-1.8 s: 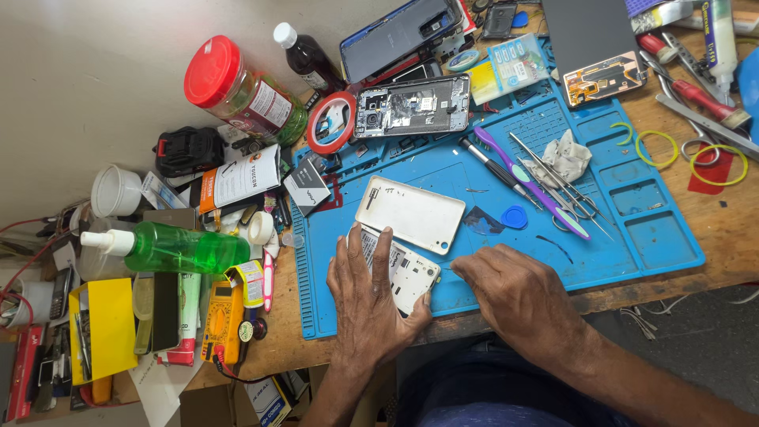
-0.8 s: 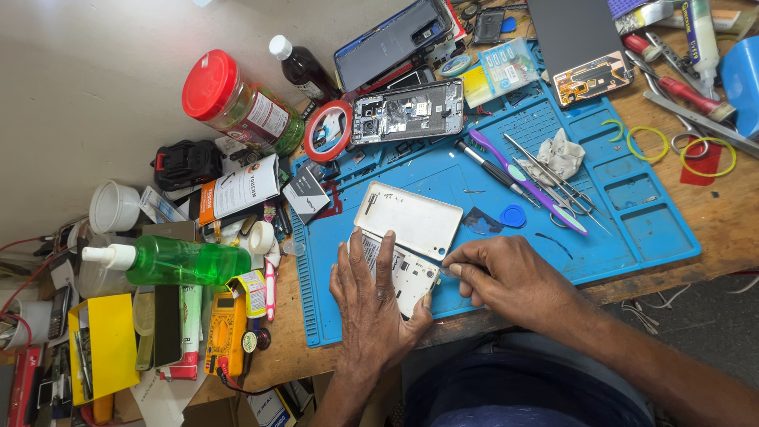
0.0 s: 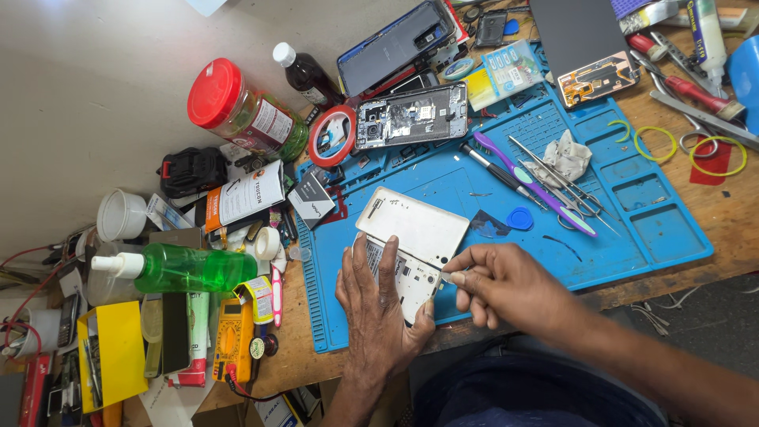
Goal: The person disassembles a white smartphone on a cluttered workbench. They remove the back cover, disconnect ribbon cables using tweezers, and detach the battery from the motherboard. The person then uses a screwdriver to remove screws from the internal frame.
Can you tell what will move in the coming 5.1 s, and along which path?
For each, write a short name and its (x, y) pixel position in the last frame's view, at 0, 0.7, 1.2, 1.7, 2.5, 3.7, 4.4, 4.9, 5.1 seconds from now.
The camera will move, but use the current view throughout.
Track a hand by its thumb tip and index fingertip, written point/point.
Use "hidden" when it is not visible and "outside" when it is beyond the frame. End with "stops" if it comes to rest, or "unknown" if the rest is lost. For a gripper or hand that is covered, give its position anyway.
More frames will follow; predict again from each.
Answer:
white smartphone body: (401, 276) (402, 279) (401, 278) (401, 276) (401, 282) (381, 265) stops
left hand: (429, 305)/(389, 239) (432, 307)/(392, 241) (434, 303)/(395, 241) (433, 304)/(396, 241) (429, 318)/(398, 245) (383, 323)/(393, 239) (399, 318)/(376, 283) (389, 315)/(384, 275) (383, 315)/(385, 275)
right hand: (449, 276)/(442, 280) (453, 279)/(449, 279) (447, 274)/(446, 281) (444, 277)/(443, 285) (469, 291)/(455, 267) (448, 315)/(435, 299) (437, 320)/(426, 304) stops

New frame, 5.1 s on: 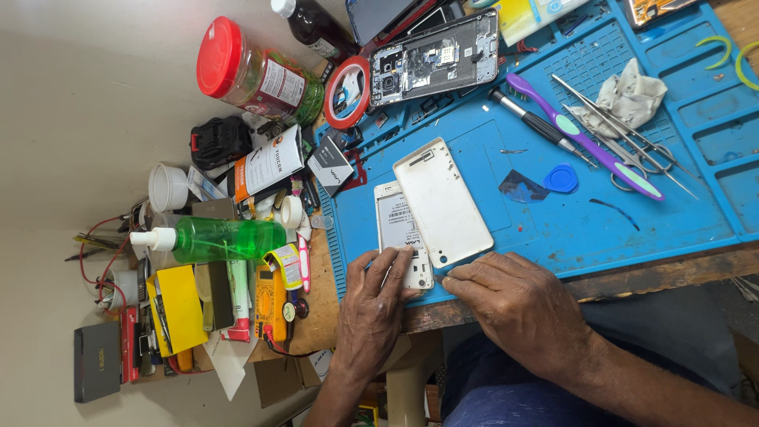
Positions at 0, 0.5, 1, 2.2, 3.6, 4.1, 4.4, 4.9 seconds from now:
small thin metal pry blade: hidden hidden hidden hidden (431, 284) (430, 286) (430, 285) (447, 282)
right hand: (466, 299)/(450, 281) (464, 296)/(451, 281) (463, 300)/(450, 283) (462, 301)/(444, 285) (458, 308)/(442, 290) (458, 305)/(439, 288) (452, 304)/(441, 293) (461, 302)/(455, 288)

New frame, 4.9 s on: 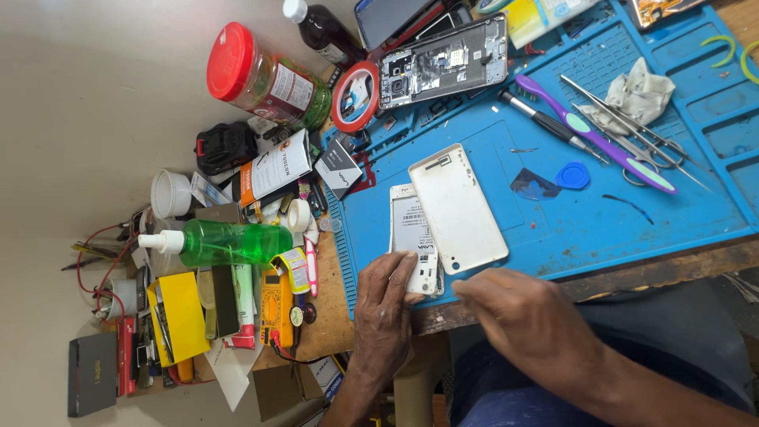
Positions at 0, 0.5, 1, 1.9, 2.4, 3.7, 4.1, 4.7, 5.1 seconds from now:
white smartphone body: (415, 238) (416, 242) (409, 259) (390, 245) (389, 240) (416, 218) stops
white phone back cover: (458, 209) (458, 209) (458, 209) (449, 224) (449, 226) (480, 230) stops
small thin metal pry blade: (455, 285) (486, 215) (491, 215) (475, 210) (433, 165) (467, 164) (457, 143) (463, 147) (477, 146)
left hand: (417, 290)/(412, 256) (457, 307)/(407, 246) (424, 265)/(410, 219) (408, 287)/(379, 229) (403, 282)/(378, 224) (438, 194)/(429, 175) (419, 174)/(427, 156) (424, 167)/(431, 149) (450, 200)/(453, 167)
right hand: (469, 304)/(464, 290) (511, 242)/(500, 221) (511, 237)/(501, 214) (500, 226)/(482, 205) (456, 162)/(437, 159) (491, 172)/(477, 162) (479, 150)/(464, 127) (483, 146)/(473, 139) (492, 149)/(484, 142)

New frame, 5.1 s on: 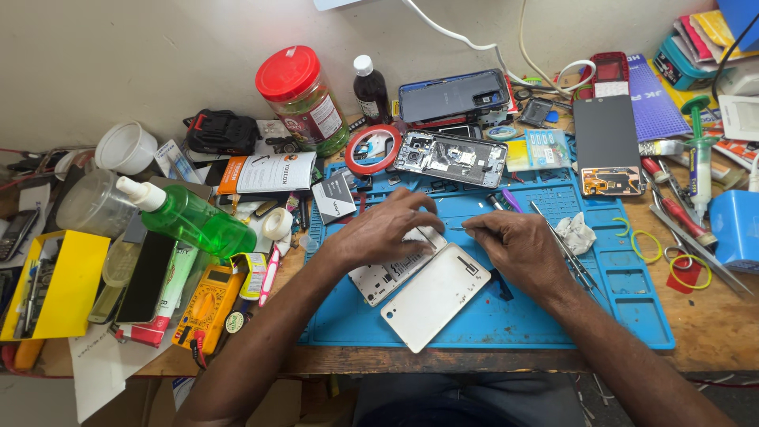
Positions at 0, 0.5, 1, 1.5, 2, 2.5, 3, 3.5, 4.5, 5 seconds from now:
small thin metal pry blade: (461, 229) (461, 234) (459, 234) (454, 238) (453, 237) (454, 233) (453, 235) (452, 239) (450, 243) (438, 249)
left hand: (432, 260)/(440, 236) (422, 240)/(440, 232) (426, 238)/(440, 231) (425, 236)/(439, 226) (426, 235)/(438, 226) (428, 236)/(441, 224) stops
right hand: (472, 235)/(467, 228) (474, 240)/(469, 235) (475, 237)/(465, 230) (468, 250)/(461, 237) (466, 248)/(460, 236) (468, 240)/(463, 233) (467, 241)/(464, 235) (466, 241)/(466, 238) (463, 255)/(461, 250) (451, 265)/(443, 253)

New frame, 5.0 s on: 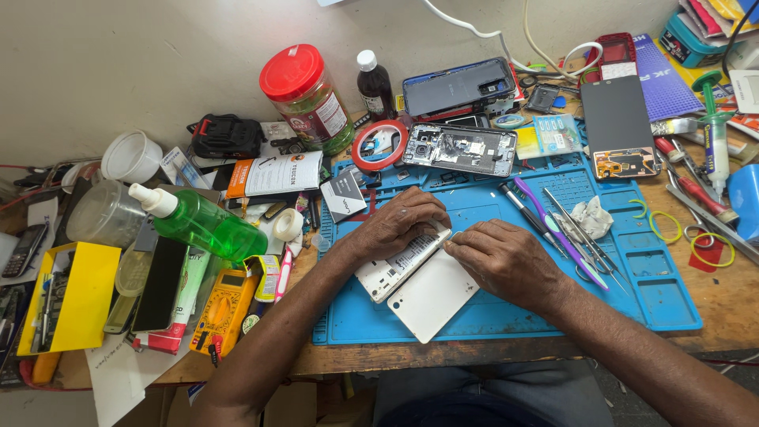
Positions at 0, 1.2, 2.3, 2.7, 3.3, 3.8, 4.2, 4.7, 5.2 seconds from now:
small thin metal pry blade: (445, 244) (442, 249) (440, 252) (440, 253) (438, 251) (436, 252) stops
right hand: (459, 260)/(450, 248) (458, 262)/(448, 251) (463, 267)/(445, 253) (457, 266)/(445, 254) (448, 262)/(444, 255) (459, 265)/(440, 255) (445, 262)/(443, 256) (457, 270)/(437, 257) (441, 264)/(441, 260)

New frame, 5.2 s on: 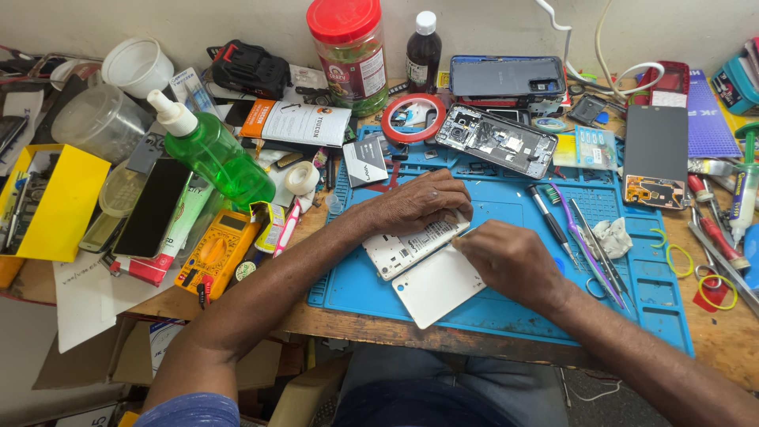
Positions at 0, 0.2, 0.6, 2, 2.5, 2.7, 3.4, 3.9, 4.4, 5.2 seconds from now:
small thin metal pry blade: (454, 241) (450, 242) (451, 238) (499, 215) (499, 215) (496, 215) hidden hidden (453, 206) hidden
left hand: (452, 222)/(469, 217) (452, 220)/(466, 215) (452, 219)/(465, 209) (444, 217)/(466, 219) (451, 219)/(463, 214) (448, 220)/(465, 216) (419, 241)/(425, 192) (394, 266)/(395, 206) (399, 261)/(396, 203) (423, 217)/(416, 195)
right hand: (461, 251)/(462, 248) (474, 262)/(457, 244) (456, 249)/(456, 243) (509, 230)/(506, 221) (509, 229)/(506, 221) (503, 227)/(500, 217) (504, 230)/(500, 217) (485, 234)/(481, 217) (454, 212)/(450, 200) (431, 212)/(438, 190)

